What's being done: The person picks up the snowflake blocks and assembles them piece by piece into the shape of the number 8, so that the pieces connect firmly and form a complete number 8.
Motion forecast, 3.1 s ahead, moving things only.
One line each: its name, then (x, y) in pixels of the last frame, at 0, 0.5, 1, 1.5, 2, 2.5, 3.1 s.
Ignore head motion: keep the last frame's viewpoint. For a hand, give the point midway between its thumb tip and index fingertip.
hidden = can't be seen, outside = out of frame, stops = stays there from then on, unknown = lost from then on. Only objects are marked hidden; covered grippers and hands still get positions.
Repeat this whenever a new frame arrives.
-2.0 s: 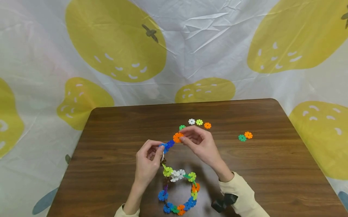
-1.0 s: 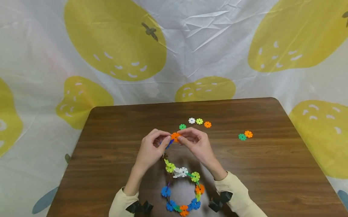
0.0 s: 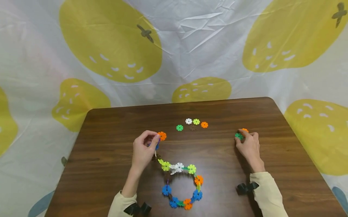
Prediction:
multicolored snowflake block assembly: (177, 175) (177, 175) (177, 176) (178, 177) (179, 178) (180, 179) (184, 178)
orange snowflake block: (162, 136) (161, 138) (161, 138) (164, 140) (165, 142) stops
dark green snowflake block: (239, 136) (239, 139) (221, 138) (189, 136) (173, 140) stops
left hand: (163, 135) (162, 136) (161, 137) (163, 137) (165, 138) (168, 139) (169, 138)
right hand: (236, 133) (236, 135) (222, 135) (193, 135) (180, 139) (179, 140) (215, 129)

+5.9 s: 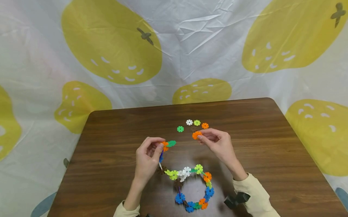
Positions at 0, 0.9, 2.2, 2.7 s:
dark green snowflake block: (171, 143) (173, 145) (167, 150) (163, 150)
orange snowflake block: (197, 136) (180, 142) (172, 145) (169, 145)
right hand: (199, 135) (184, 139) (185, 138) (208, 124)

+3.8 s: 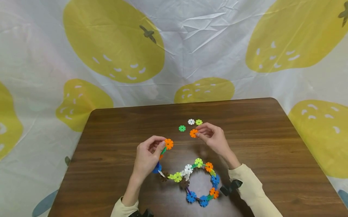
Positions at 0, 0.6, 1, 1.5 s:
orange snowflake block: (194, 133) (178, 142) (176, 144) (174, 145)
right hand: (197, 131) (183, 141) (180, 142) (181, 142)

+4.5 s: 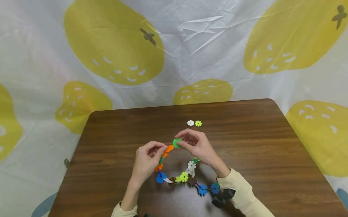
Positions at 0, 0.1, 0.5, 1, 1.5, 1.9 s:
orange snowflake block: (159, 167) (159, 167) (160, 167) (160, 171) (155, 171) (154, 175)
dark green snowflake block: (162, 160) (161, 160) (162, 162) (163, 163) (159, 165) (156, 169)
orange snowflake block: (165, 154) (165, 154) (165, 155) (166, 157) (163, 158) (160, 162)
orange snowflake block: (170, 148) (169, 149) (169, 150) (170, 152) (166, 153) (162, 156)
light green snowflake block: (177, 143) (176, 143) (174, 145) (174, 147) (171, 147) (168, 149)
right hand: (179, 140) (178, 140) (177, 141) (176, 142) (176, 141) (194, 128)

